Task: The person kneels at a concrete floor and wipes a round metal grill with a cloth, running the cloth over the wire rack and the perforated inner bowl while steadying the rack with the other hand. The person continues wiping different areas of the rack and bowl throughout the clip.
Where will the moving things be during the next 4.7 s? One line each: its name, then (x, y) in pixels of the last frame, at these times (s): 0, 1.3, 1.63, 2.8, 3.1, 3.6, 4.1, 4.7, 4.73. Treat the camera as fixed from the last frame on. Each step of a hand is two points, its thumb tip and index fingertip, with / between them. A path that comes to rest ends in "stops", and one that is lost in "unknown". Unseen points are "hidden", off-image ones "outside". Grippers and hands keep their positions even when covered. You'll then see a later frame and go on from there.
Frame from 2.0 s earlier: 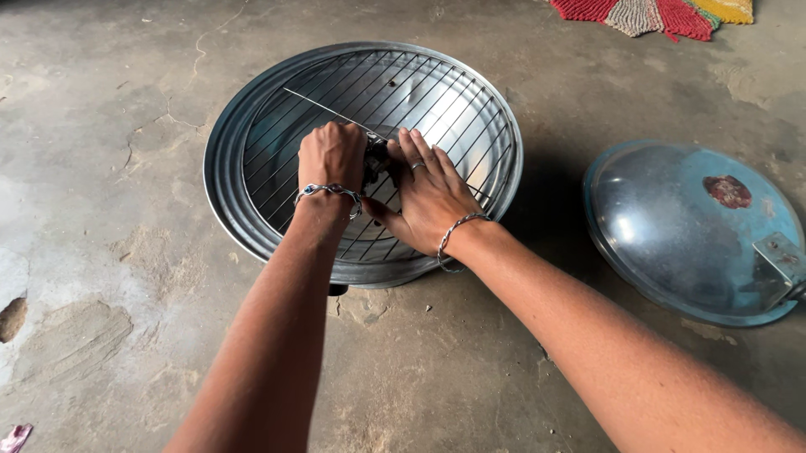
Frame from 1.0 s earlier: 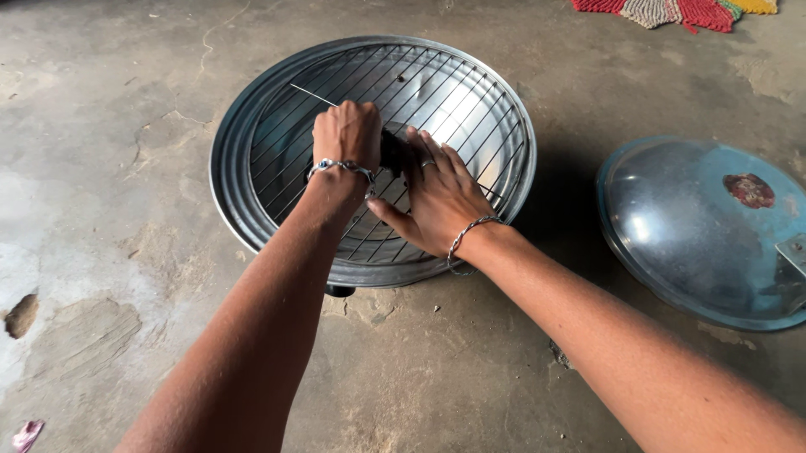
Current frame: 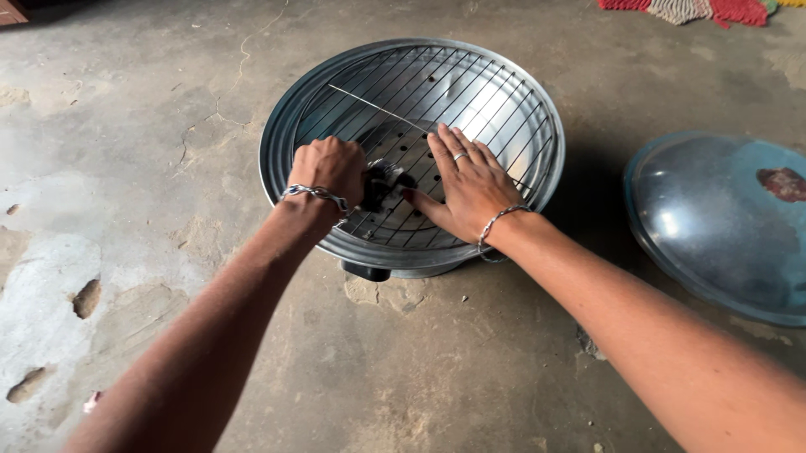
dark patterned cloth: (380, 182) (405, 165) (418, 153) (417, 144) (420, 142) (362, 196) (338, 175) (368, 160) (370, 157)
left hand: (353, 177)/(342, 181) (383, 162)/(371, 163) (401, 143)/(391, 145) (395, 142)/(390, 141) (405, 139)/(395, 141) (343, 191)/(346, 185) (323, 178)/(323, 169) (338, 149)/(335, 159) (338, 149)/(335, 159)

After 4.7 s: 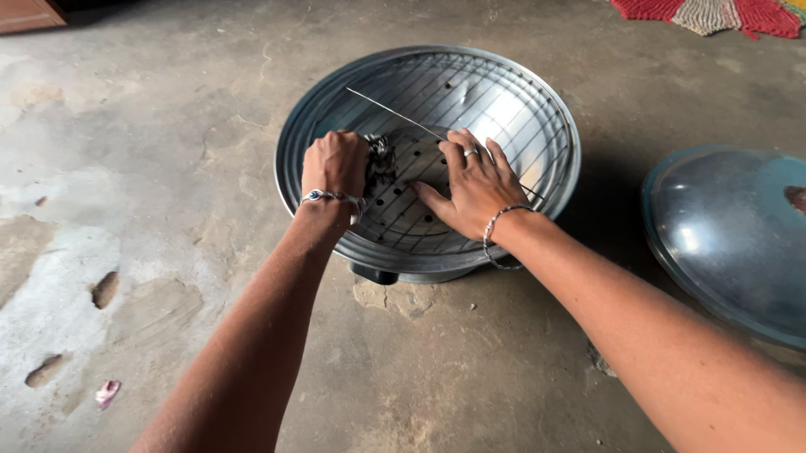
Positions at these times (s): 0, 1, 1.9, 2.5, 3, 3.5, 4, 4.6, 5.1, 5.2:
dark patterned cloth: (379, 161) (385, 150) (363, 168) (394, 138) (406, 129) (365, 162) (389, 141) (409, 134) (396, 132) (383, 143)
left hand: (348, 152)/(345, 162) (359, 139)/(361, 148) (345, 168)/(359, 153) (369, 141)/(365, 141) (386, 125)/(382, 127) (341, 170)/(353, 162) (360, 153)/(359, 146) (389, 128)/(387, 124) (374, 149)/(375, 144) (362, 160)/(369, 153)

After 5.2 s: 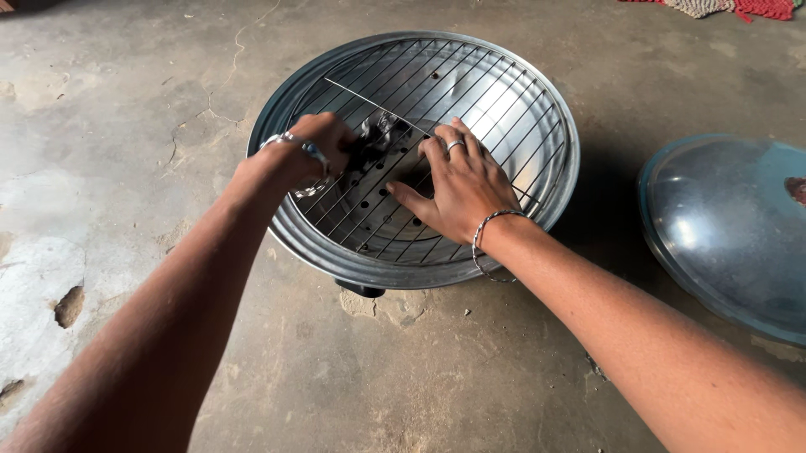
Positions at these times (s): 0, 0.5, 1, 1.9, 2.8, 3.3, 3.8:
dark patterned cloth: (369, 141) (395, 127) (388, 129) (390, 128) (355, 154) (381, 129) (391, 124)
left hand: (347, 160)/(355, 152) (375, 136)/(363, 138) (362, 140)/(357, 134) (364, 139)/(358, 132) (331, 169)/(333, 174) (361, 142)/(352, 139) (371, 126)/(364, 125)

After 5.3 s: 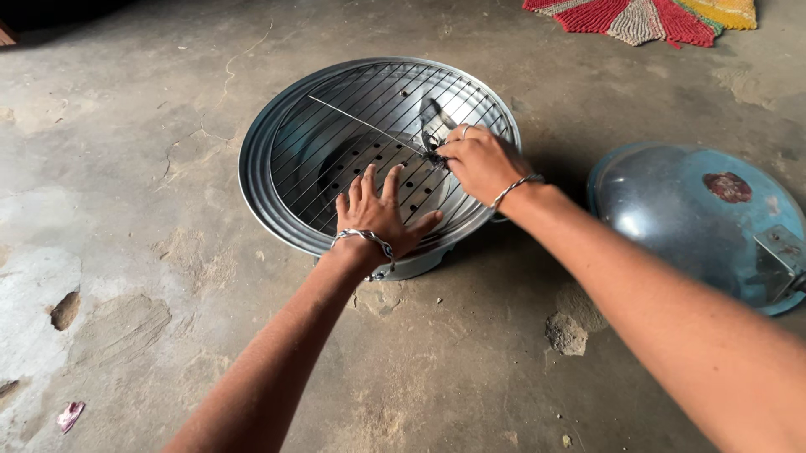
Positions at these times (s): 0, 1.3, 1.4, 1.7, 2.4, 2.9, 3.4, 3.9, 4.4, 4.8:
dark patterned cloth: (435, 133) (449, 149) (456, 153) (462, 159) (481, 166) (451, 171) (452, 173) (426, 165) (460, 158) (436, 155)
left hand: (441, 218)/(396, 166) (440, 170)/(409, 140) (442, 175)/(414, 142) (443, 177)/(417, 140) (443, 181)/(420, 143) (441, 182)/(420, 144) (439, 185)/(420, 142) (441, 183)/(411, 142) stops
right hand: (451, 159)/(438, 153) (468, 175)/(455, 168) (474, 177)/(461, 169) (477, 178)/(468, 168) (497, 189)/(486, 172) (458, 182)/(448, 168) (469, 178)/(448, 169) (441, 167)/(428, 150) (480, 169)/(459, 161) (447, 154)/(444, 143)

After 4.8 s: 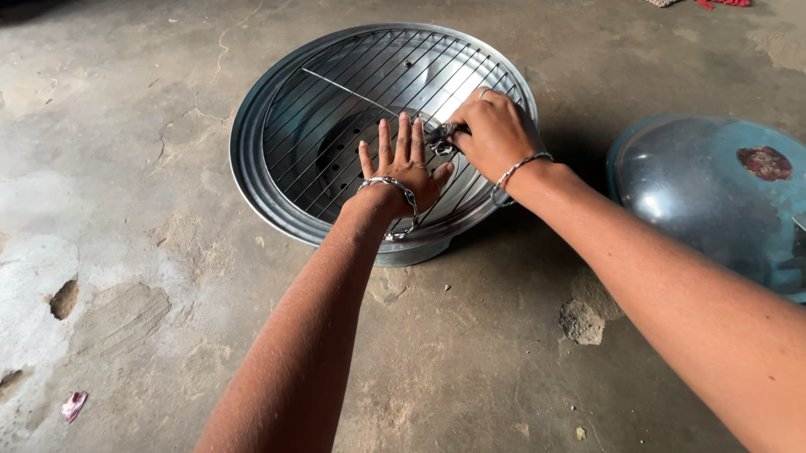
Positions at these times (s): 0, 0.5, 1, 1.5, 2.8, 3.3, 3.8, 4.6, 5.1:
dark patterned cloth: (442, 137) (457, 137) (460, 149) (446, 146) (484, 161) (454, 156) (450, 131) (499, 152) (515, 120)
right hand: (455, 136)/(451, 124) (477, 138)/(459, 127) (487, 154)/(473, 148) (457, 143)/(450, 129) (516, 170)/(498, 167) (476, 148)/(449, 151) (472, 124)/(446, 114) (522, 165)/(491, 165) (536, 139)/(517, 135)

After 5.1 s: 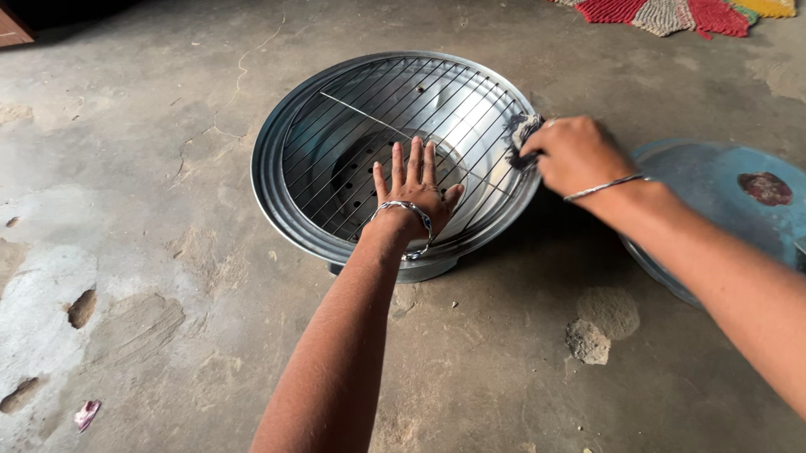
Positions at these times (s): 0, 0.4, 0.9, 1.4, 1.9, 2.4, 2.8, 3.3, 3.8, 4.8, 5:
dark patterned cloth: (521, 141) (511, 158) (498, 174) (469, 145) (448, 182) (457, 180) (441, 195) (430, 210) (427, 208) (470, 182) (454, 204)
left hand: (459, 184)/(431, 145) (459, 187)/(429, 145) (450, 208)/(421, 158) (430, 234)/(393, 180) (381, 206)/(353, 171) (384, 215)/(348, 182) (379, 202)/(343, 190) (379, 202)/(348, 189) (377, 205)/(349, 189) (374, 205)/(350, 191) (374, 196)/(347, 186)
right hand: (542, 160)/(523, 155) (526, 177)/(516, 168) (525, 189)/(501, 176) (505, 160)/(486, 146) (472, 193)/(451, 196) (482, 185)/(454, 189) (465, 204)/(437, 211) (462, 221)/(429, 227) (460, 230)/(425, 233) (492, 192)/(462, 189) (477, 214)/(449, 210)

